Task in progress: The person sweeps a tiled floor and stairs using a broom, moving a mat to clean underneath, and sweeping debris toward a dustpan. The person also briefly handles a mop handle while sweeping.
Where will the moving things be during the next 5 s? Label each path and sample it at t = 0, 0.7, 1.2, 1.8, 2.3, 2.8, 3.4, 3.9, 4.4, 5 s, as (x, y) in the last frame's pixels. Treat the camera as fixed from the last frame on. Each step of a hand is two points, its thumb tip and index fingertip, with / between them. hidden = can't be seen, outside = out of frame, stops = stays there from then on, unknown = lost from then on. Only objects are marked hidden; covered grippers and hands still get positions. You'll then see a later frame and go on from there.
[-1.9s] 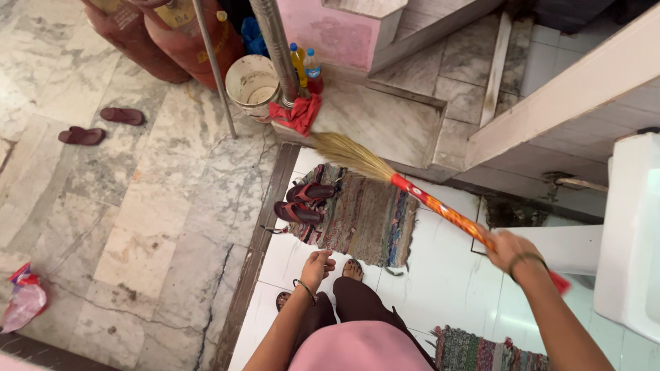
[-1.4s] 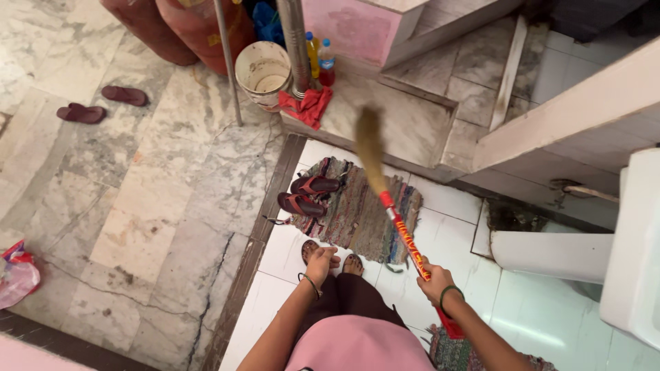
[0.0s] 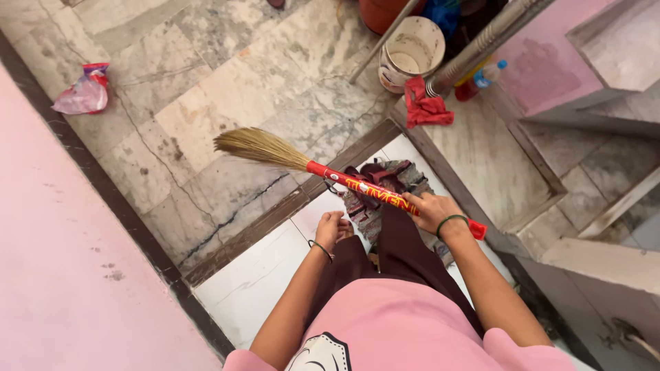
grass broom with red handle: (330, 174) (295, 186) (309, 188) (299, 195) (309, 190) (338, 170) (354, 198) (366, 204) (393, 188) (586, 249)
left hand: (338, 211)/(341, 213) (327, 209)/(331, 210) (321, 211)/(324, 212) (324, 211)/(328, 211) (341, 201)/(343, 203) (353, 191)/(356, 194) (366, 208)/(369, 211) (366, 214)/(369, 218) (368, 213)/(371, 215) (432, 213)/(430, 216)
right hand: (411, 212)/(404, 193) (386, 204)/(370, 185) (393, 203)/(376, 185) (384, 211)/(367, 191) (391, 216)/(375, 187) (413, 210)/(400, 185) (424, 245)/(414, 218) (429, 258)/(421, 229) (469, 284)/(471, 269) (539, 344)/(546, 347)

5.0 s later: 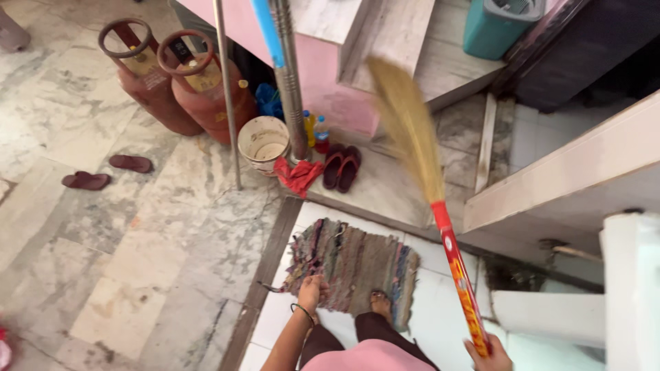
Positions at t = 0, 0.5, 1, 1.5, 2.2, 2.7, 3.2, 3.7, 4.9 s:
grass broom with red handle: (442, 221) (486, 48) (445, 20) (431, 17) (454, 24) (477, 18) (463, 26) (483, 52) outside
left hand: (321, 271)/(324, 273) (385, 213)/(386, 215) (388, 159)/(389, 163) (379, 129)/(380, 135) (384, 135)/(383, 140) (394, 135)/(395, 140) (390, 138)/(390, 143) (400, 134)/(399, 141) (380, 127)/(380, 133)
right hand: (466, 324)/(475, 322) (471, 143)/(472, 146) (438, 69)/(440, 71) (434, 69)/(436, 62) (446, 49)/(447, 48) (468, 56)/(469, 53) (472, 62)/(475, 52) (478, 102)/(490, 89) (437, 16)/(440, 9)

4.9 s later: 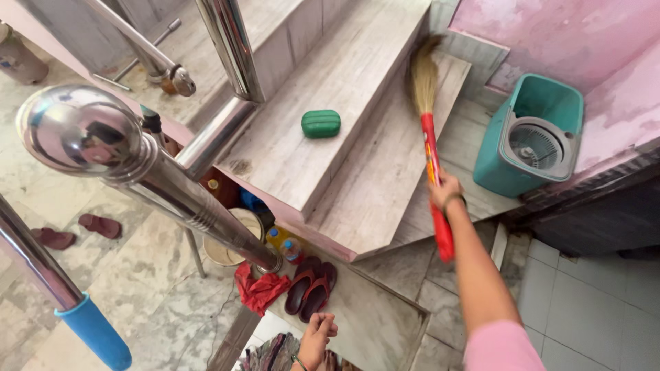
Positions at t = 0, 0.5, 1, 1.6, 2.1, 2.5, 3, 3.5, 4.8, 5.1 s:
grass broom with red handle: (429, 136) (447, 131) (413, 241) (404, 302) (459, 281) (446, 306) (470, 357) (388, 237) outside outside
left hand: (331, 316)/(333, 318) (334, 313)/(336, 313) (351, 316)/(353, 318) (359, 342)/(362, 343) (349, 348)/(350, 350) (343, 356)/(345, 357) (373, 350)/(376, 350) (319, 365)/(322, 363) outside outside
right hand: (428, 184)/(434, 173) (446, 176)/(450, 167) (444, 347)/(448, 324) outside (451, 324)/(457, 312) outside/(465, 347) outside (389, 282)/(396, 261) outside outside

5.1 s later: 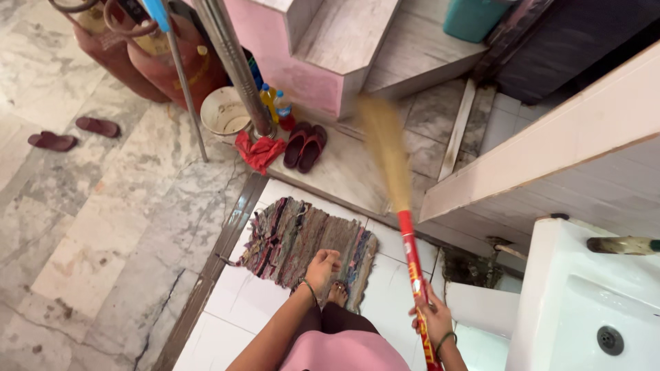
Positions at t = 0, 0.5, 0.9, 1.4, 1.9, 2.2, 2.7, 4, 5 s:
grass broom with red handle: (406, 227) (411, 220) (434, 166) (389, 211) (369, 198) (369, 240) (347, 263) (323, 248) (268, 289)
left hand: (335, 255)/(337, 257) (319, 257)/(322, 259) (311, 261)/(315, 261) (314, 260)/(318, 261) (304, 275)/(307, 275) (300, 276)/(304, 276) (307, 277)/(310, 278) (263, 289)/(269, 288) (248, 348)/(255, 345)
right hand: (417, 298)/(425, 283) (419, 272)/(420, 261) (429, 173)/(423, 180) (404, 250)/(404, 243) (376, 220)/(376, 226) (395, 287)/(397, 279) (370, 304)/(372, 293) (344, 301)/(349, 285) (305, 337)/(309, 335)

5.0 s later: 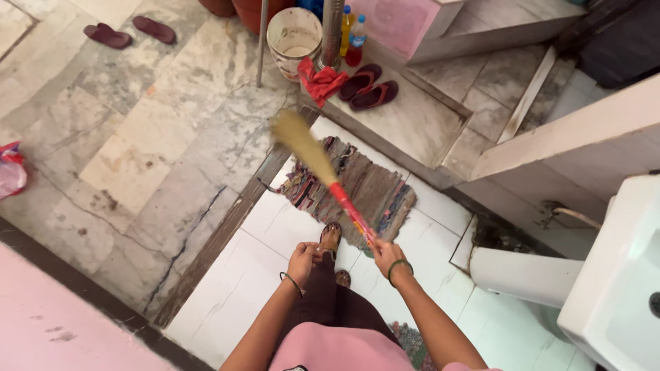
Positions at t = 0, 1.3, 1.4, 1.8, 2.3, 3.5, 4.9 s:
grass broom with red handle: (340, 196) (331, 205) (336, 212) (342, 223) (315, 196) (103, 172) (409, 258)
frayed brown multicolored rag mat: (349, 193) (349, 193) (349, 193) (354, 193) (290, 152) outside (247, 173)
left hand: (313, 246)/(317, 246) (286, 199)/(281, 187) (289, 194)/(285, 185) (296, 192)/(289, 192) (264, 140)/(251, 137) outside (217, 163)/(214, 167)
right hand: (371, 245)/(373, 245) (333, 256)/(342, 250) (336, 259)/(345, 254) (342, 267)/(353, 263) (325, 261)/(335, 253) (130, 203)/(124, 210) (392, 260)/(391, 266)

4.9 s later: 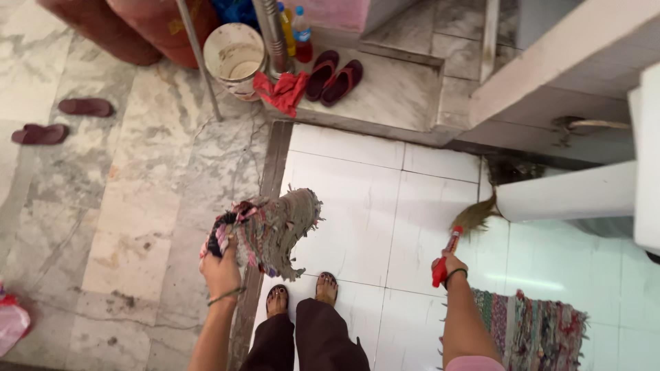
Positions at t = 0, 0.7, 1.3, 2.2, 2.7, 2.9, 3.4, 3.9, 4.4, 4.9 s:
grass broom with red handle: (456, 235) (271, 223) (419, 333) (367, 314) (301, 313) (235, 293) outside (210, 321) (365, 314) (457, 294)
frayed brown multicolored rag mat: (266, 231) (164, 296) (159, 304) (117, 348) (96, 353) (96, 354) (99, 345) (40, 356) (85, 317) (277, 243)
left hand: (232, 237)/(229, 242) (154, 288)/(156, 298) (127, 302)/(124, 302) (109, 338)/(108, 336) (96, 344)/(95, 343) (94, 343)/(90, 340) (91, 338)/(96, 342) (44, 345)/(60, 346) (72, 303)/(83, 287) (287, 247)/(285, 242)
right hand: (441, 245)/(441, 250) (323, 303)/(325, 287) (395, 345)/(398, 346) outside/(366, 370) outside/(314, 364) outside/(285, 350) outside outside outside (442, 358)/(451, 338)

